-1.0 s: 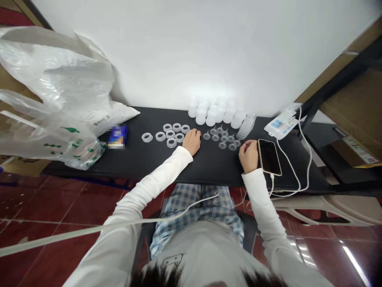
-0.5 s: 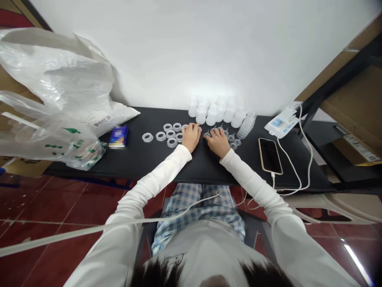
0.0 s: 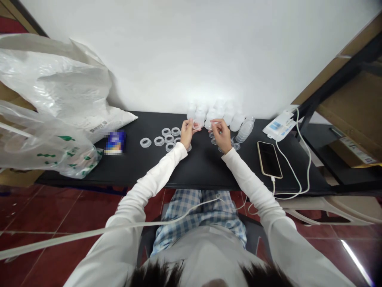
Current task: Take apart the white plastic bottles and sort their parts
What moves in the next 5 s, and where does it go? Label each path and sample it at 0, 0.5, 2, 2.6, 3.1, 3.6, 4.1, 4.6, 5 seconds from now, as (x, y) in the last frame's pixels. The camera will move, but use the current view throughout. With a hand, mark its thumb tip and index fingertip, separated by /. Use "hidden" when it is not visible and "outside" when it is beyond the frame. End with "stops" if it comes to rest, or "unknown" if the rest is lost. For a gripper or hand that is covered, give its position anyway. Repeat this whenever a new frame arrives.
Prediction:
translucent screw ring: (195, 125) (204, 131) (203, 132) (202, 133) (205, 132) (224, 126) (209, 126) (205, 130) (204, 131)
clear silicone nipple: (212, 124) (206, 130) (204, 131) (203, 132) (206, 130) (225, 125) (212, 125) (209, 129) (208, 131)
white plastic bottle: (200, 119) (200, 119) (200, 119) (200, 119) (200, 119) (201, 116) (197, 128) (192, 134) (190, 138)
left hand: (191, 117)/(193, 123) (201, 125)/(204, 127) (205, 132)/(200, 130) (205, 132)/(199, 131) (201, 132)/(200, 126) (205, 121)/(196, 115) (200, 134)/(199, 122) (196, 130)/(198, 128) (195, 128)/(198, 134)
right hand: (211, 124)/(208, 122) (207, 128)/(207, 127) (204, 131)/(205, 130) (204, 132)/(205, 131) (206, 130)/(205, 129) (218, 122)/(221, 124) (212, 128)/(211, 121) (211, 132)/(208, 131) (210, 133)/(205, 132)

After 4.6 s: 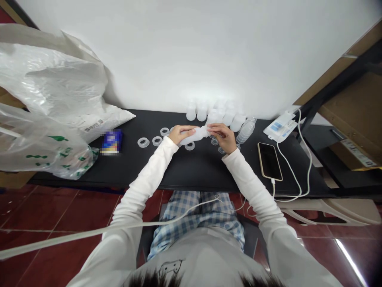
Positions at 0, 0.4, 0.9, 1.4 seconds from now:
left hand: (196, 131)/(199, 128) (195, 128)/(197, 135) (201, 137)/(199, 126) (197, 131)/(200, 134)
right hand: (211, 133)/(208, 132) (210, 134)/(206, 132) (210, 134)/(208, 126) (210, 145)/(205, 133)

